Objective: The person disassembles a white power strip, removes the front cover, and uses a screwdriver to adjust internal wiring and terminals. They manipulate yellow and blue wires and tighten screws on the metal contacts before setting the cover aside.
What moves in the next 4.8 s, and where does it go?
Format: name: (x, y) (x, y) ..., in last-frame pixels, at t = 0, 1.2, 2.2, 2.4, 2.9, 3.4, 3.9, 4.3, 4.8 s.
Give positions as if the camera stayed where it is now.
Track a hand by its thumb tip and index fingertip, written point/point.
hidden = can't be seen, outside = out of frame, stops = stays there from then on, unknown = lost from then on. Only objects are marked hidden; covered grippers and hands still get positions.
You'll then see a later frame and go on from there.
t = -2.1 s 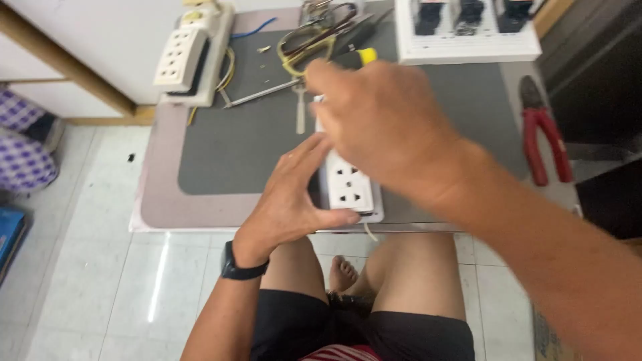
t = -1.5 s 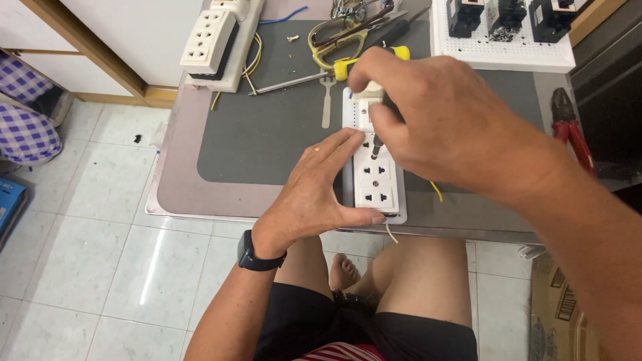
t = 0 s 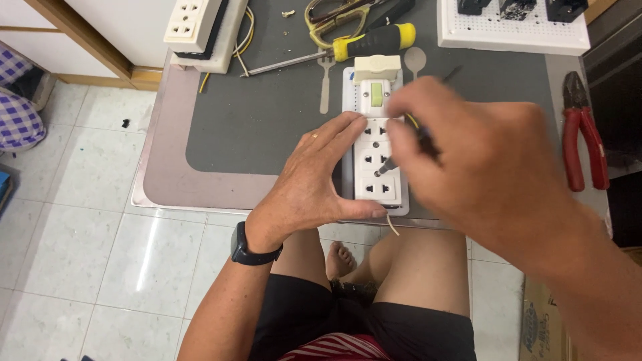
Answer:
small black screwdriver with blue cap: (413, 146) hidden (392, 144) (400, 145) (390, 149) (400, 139) (400, 162) (398, 158) (431, 119)
left hand: (381, 216)/(363, 119) (385, 200)/(379, 141) (379, 222)/(362, 118) (380, 221)/(363, 116) (381, 217)/(363, 117) (378, 216)/(363, 114) (381, 215)/(373, 117) (384, 215)/(377, 118) (381, 220)/(364, 109)
right hand: (411, 117)/(401, 120) (410, 158)/(342, 135) (399, 139)/(353, 96) (377, 116)/(375, 119) (397, 142)/(354, 105) (375, 115)/(370, 98) (403, 158)/(344, 125) (389, 158)/(348, 123) (429, 86)/(416, 45)

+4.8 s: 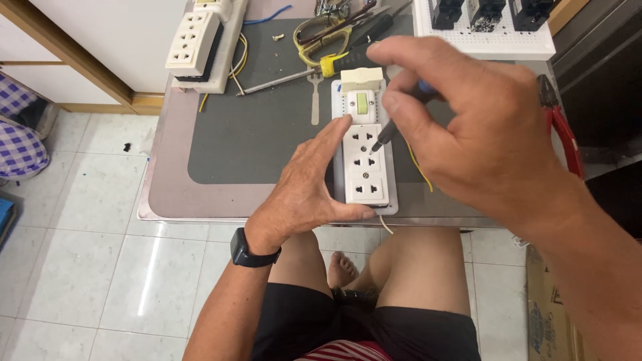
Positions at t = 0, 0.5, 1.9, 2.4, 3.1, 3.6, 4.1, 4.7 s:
small black screwdriver with blue cap: (399, 118) (394, 120) hidden (365, 134) (382, 109) (467, 118) (495, 206) (494, 213)
white three-socket cover: (365, 164) (365, 164) (365, 164) (365, 164) (356, 158) (355, 146) (449, 127) (574, 130)
left hand: (371, 218)/(348, 117) (370, 217)/(349, 119) (385, 205)/(377, 132) (382, 212)/(359, 116) (378, 204)/(342, 107) (376, 193)/(332, 102) (429, 183)/(433, 76) (552, 177)/(572, 82)
right hand: (395, 91)/(380, 57) (370, 100)/(378, 85) (380, 114)/(362, 102) (361, 87)/(367, 86) (386, 96)/(362, 59) (475, 116)/(476, 77) (518, 218)/(516, 204) (510, 224)/(509, 210)

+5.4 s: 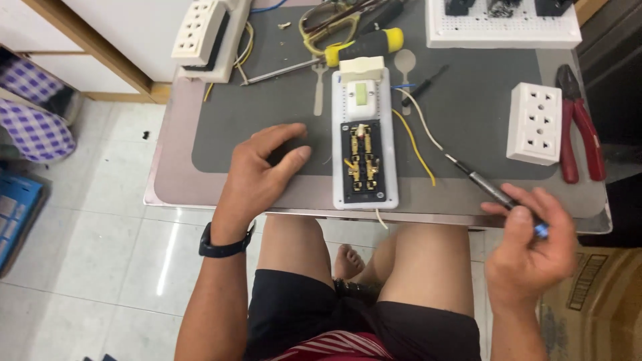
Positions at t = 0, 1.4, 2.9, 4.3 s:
small black screwdriver with blue cap: (497, 195) (400, 143) (519, 115) (632, 335)
brown-framed eyeglasses: (339, 17) (339, 17) outside (411, 260)
left hand: (307, 151)/(306, 133) (361, 222)/(346, 132) (317, 22)/(311, 21) (285, 263)/(309, 247)
right hand: (524, 210)/(538, 193) (385, 109)/(397, 106) (538, 97)/(532, 56) (530, 305)/(533, 289)

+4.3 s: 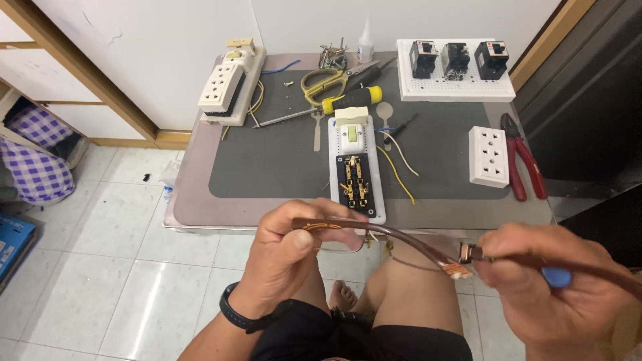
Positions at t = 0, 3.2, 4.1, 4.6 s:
small black screwdriver with blue cap: (547, 273) (409, 172) (336, 145) hidden
left hand: (312, 238)/(328, 230) (353, 217)/(336, 160) (350, 210)/(338, 163) (350, 213)/(338, 173)
right hand: (483, 263)/(487, 256) (462, 140)/(449, 139) (314, 124)/(321, 121) (336, 133)/(334, 141)

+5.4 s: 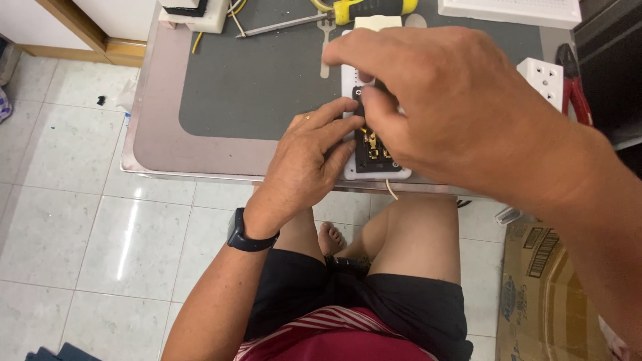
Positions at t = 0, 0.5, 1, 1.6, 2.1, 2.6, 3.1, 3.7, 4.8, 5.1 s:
small black screwdriver with blue cap: hidden (440, 89) (443, 105) (449, 109) (448, 108) (434, 112) (433, 114) (437, 111) (503, 87) (468, 191)
left hand: (350, 141)/(365, 122) (356, 144)/(366, 121) (360, 145)/(368, 122) (365, 125)/(367, 131) (370, 128)/(373, 131) (357, 126)/(363, 129) (370, 120)/(379, 122) (345, 136)/(348, 140) (385, 141)/(390, 119) (388, 132)/(392, 129)
right hand: (382, 87)/(335, 68) (428, 65)/(403, 38) (444, 74)/(423, 55) (464, 88)/(429, 60) (457, 74)/(427, 60) (452, 97)/(414, 73) (447, 97)/(417, 81) (451, 98)/(422, 76) (479, 81)/(464, 37) (431, 166)/(420, 133)

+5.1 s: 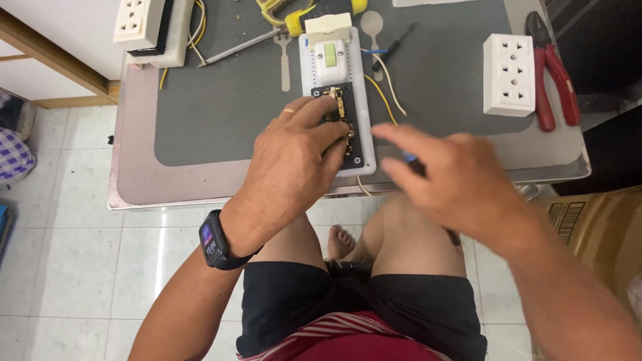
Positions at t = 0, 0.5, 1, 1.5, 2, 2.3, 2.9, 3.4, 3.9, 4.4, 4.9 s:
small black screwdriver with blue cap: (426, 186) (399, 197) (390, 185) (390, 187) (391, 188) (423, 204) (380, 179) (387, 179) (386, 183) (383, 185) (395, 177)
left hand: (339, 138)/(344, 134) (339, 130)/(343, 147) (342, 133)/(344, 145) (348, 148)/(346, 148) (354, 132)/(357, 137) (350, 172)/(356, 99) (351, 178)/(329, 103) (345, 177)/(332, 115) (341, 171)/(335, 122) (343, 172)/(338, 124) (335, 163)/(330, 130)
right hand: (386, 165)/(371, 133) (368, 178)/(366, 144) (372, 177)/(366, 144) (378, 180)/(389, 185) (371, 180)/(363, 148) (387, 162)/(375, 146) (347, 130)/(352, 139) (363, 132)/(355, 130) (360, 132)/(353, 138) (359, 134)/(353, 141) (358, 135)/(345, 126)

